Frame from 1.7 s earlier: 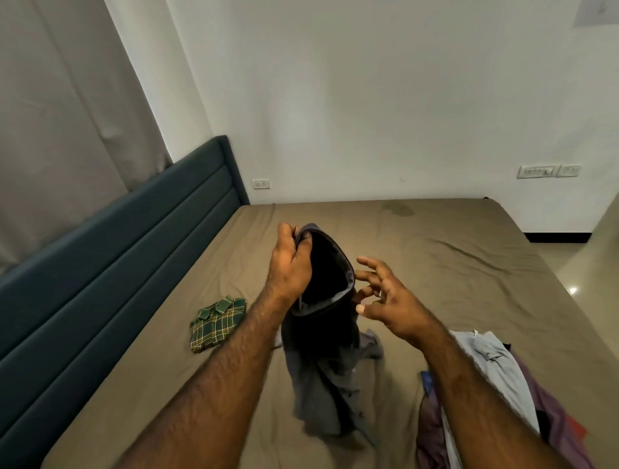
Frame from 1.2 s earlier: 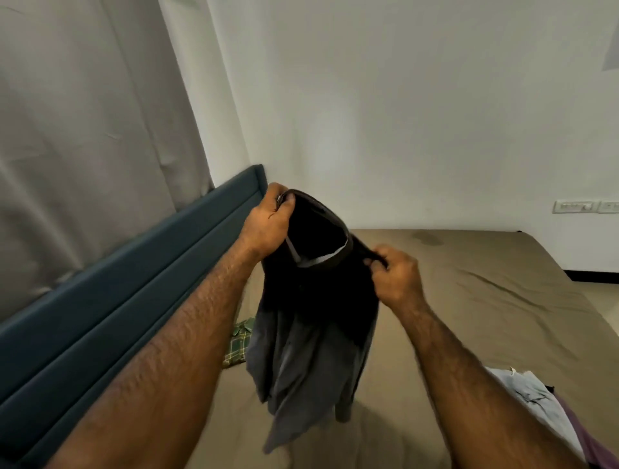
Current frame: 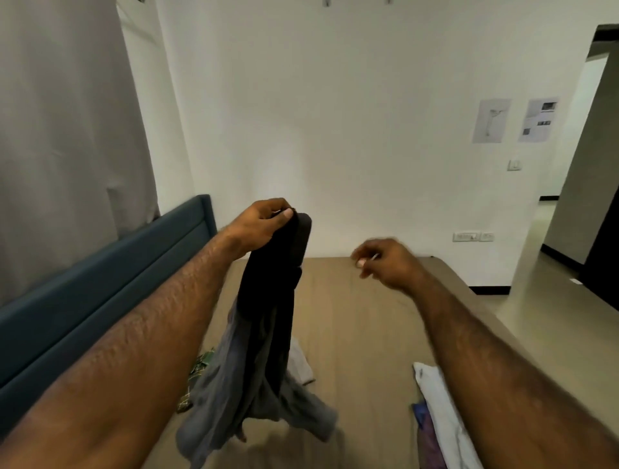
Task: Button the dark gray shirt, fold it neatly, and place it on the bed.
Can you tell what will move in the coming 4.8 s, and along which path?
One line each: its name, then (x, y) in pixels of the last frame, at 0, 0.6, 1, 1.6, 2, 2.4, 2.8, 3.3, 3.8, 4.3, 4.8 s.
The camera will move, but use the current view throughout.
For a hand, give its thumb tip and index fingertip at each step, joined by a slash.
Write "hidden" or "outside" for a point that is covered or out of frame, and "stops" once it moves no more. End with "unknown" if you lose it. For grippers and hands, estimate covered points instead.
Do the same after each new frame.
dark gray button-up shirt: (259, 338) (288, 337) (337, 319) (330, 322) (278, 330) (287, 336) (315, 324) (328, 319) (320, 328) (321, 333) (334, 312)
left hand: (293, 212)/(294, 225) (278, 178)/(287, 184) (257, 219)/(255, 218) (253, 210)/(254, 209) (303, 188)/(301, 194) (292, 164)/(288, 180) (236, 213)/(237, 217) (258, 222)/(249, 226) (251, 233)/(247, 231) (257, 253)/(255, 248) (268, 228)/(266, 226)
right hand: (360, 270)/(352, 265) (331, 289)/(333, 289) (385, 226)/(391, 233) (428, 196)/(424, 200) (335, 306)/(331, 300) (321, 290)/(322, 290) (380, 232)/(375, 229) (390, 229)/(392, 226) (391, 237)/(395, 238) (393, 242)/(393, 243) (411, 224)/(409, 223)

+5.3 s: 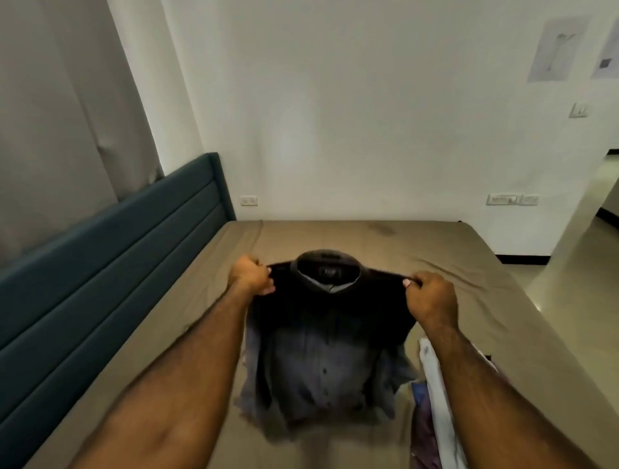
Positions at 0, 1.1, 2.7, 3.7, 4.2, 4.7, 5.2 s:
dark gray button-up shirt: (327, 343) (264, 371) (273, 461) (313, 435) (317, 434) (300, 416) (295, 439)
left hand: (263, 283)/(266, 279) (215, 315)/(213, 312) outside (353, 359)/(355, 360) (365, 372)/(361, 366) (363, 404)/(364, 391) (289, 460)/(286, 438)
right hand: (407, 287)/(410, 290) (191, 411)/(192, 402) outside outside outside outside/(357, 457) outside

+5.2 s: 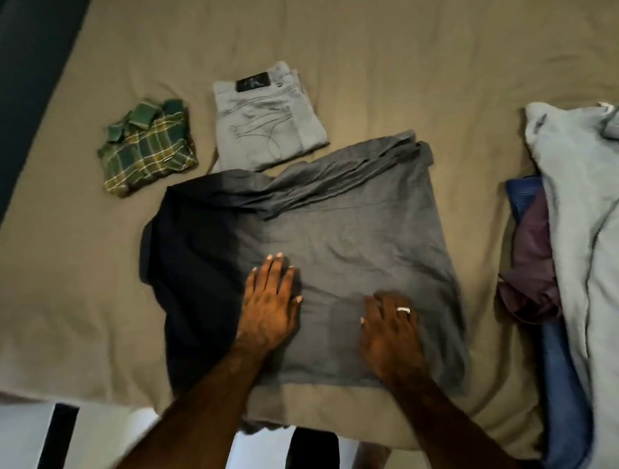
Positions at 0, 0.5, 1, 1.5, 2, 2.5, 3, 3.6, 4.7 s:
dark gray button-up shirt: (305, 271) (294, 284) (251, 328) (240, 346) (228, 364) (205, 388) (211, 376) (224, 291) (270, 243)
left hand: (300, 299)/(290, 270) (185, 404)/(173, 426) (161, 449)/(173, 449) outside outside outside (112, 424)/(154, 401) (79, 214)/(124, 227) (152, 301)/(150, 303)
right hand: (368, 323)/(373, 303) (219, 414)/(237, 432) (210, 455)/(214, 453) outside outside outside outside (181, 194)/(170, 210) (227, 265)/(244, 270)

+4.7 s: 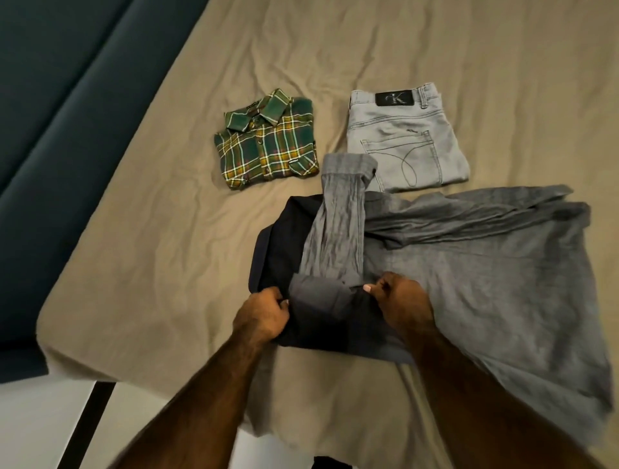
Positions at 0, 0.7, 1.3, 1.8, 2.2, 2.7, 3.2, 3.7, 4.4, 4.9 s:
dark gray button-up shirt: (421, 276) (421, 285) (477, 284) (459, 271) (449, 268) (431, 270) (404, 276) (411, 276) (454, 281) (437, 286)
left hand: (280, 299)/(275, 300) (499, 402)/(508, 371) (562, 308)/(545, 317) (515, 289)/(504, 287) (353, 322)/(318, 315) (284, 306)/(284, 319) (263, 323)/(251, 319) (511, 368)/(505, 340) (471, 352)/(463, 316) (394, 360)/(390, 330)
right hand: (366, 284)/(380, 293) (528, 412)/(532, 395) (611, 341)/outside (591, 336)/(586, 324) (496, 329)/(499, 316) (390, 314)/(394, 298) (469, 329)/(502, 305) (526, 363)/(559, 333) (543, 354)/(553, 326) (390, 239)/(391, 235)

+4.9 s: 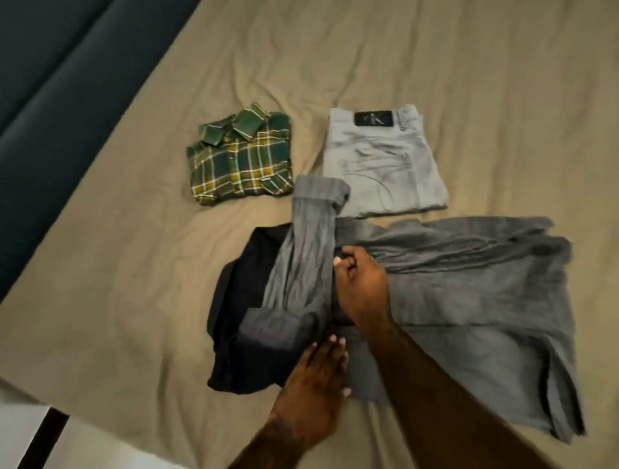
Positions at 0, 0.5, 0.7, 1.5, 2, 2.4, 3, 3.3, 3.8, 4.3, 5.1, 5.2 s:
dark gray button-up shirt: (392, 309) (357, 293) (358, 295) (382, 304) (385, 300) (386, 304) (391, 301) (398, 303) (396, 301) (357, 279) (375, 285) (379, 284)
left hand: (346, 389)/(344, 355) (326, 339)/(326, 324) (318, 317)/(317, 314) (283, 345)/(287, 344) (484, 357)/(455, 343) (517, 385)/(510, 379) (482, 342)/(471, 331) (474, 349)/(462, 327) (310, 251)/(305, 236) (271, 198)/(266, 191) (400, 203)/(394, 201) (418, 203)/(408, 198)
right hand: (342, 259)/(345, 254) (308, 195)/(307, 203) (319, 193)/(310, 184) (496, 336)/(498, 340) (513, 329)/(504, 358) (527, 347)/(527, 365) (528, 376)/(524, 375) (551, 355)/(554, 358) (425, 252)/(431, 282) (418, 196)/(408, 223) (452, 225)/(452, 224) (449, 220)/(447, 225)

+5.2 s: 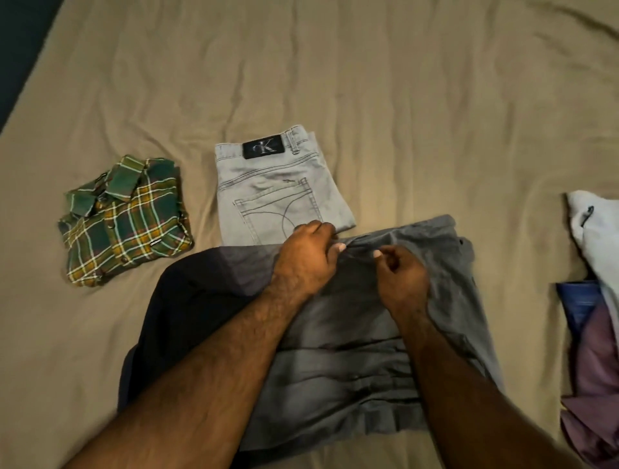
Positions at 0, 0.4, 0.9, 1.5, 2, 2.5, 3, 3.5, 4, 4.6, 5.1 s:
dark gray button-up shirt: (319, 338) (333, 323) (331, 330) (325, 341) (335, 353) (328, 385) (321, 411) (329, 369) (328, 355) (335, 360) (343, 368)
left hand: (341, 244)/(332, 237) (342, 207)/(340, 212) (333, 245)/(332, 251) (275, 257)/(279, 245) (222, 302)/(225, 257) (221, 462)/(226, 420) (235, 438)/(208, 420) (443, 353)/(456, 337) (461, 293)/(460, 283) (447, 341)/(448, 314) (178, 319)/(163, 327)
right hand: (379, 250)/(378, 255) (344, 254)/(345, 239) (363, 212)/(363, 221) (377, 251)/(371, 230) (387, 272)/(393, 264) (409, 360)/(414, 352) (406, 345)/(431, 357) (478, 341)/(471, 349) (488, 338)/(496, 351) (489, 360)/(481, 336) (271, 357)/(274, 329)

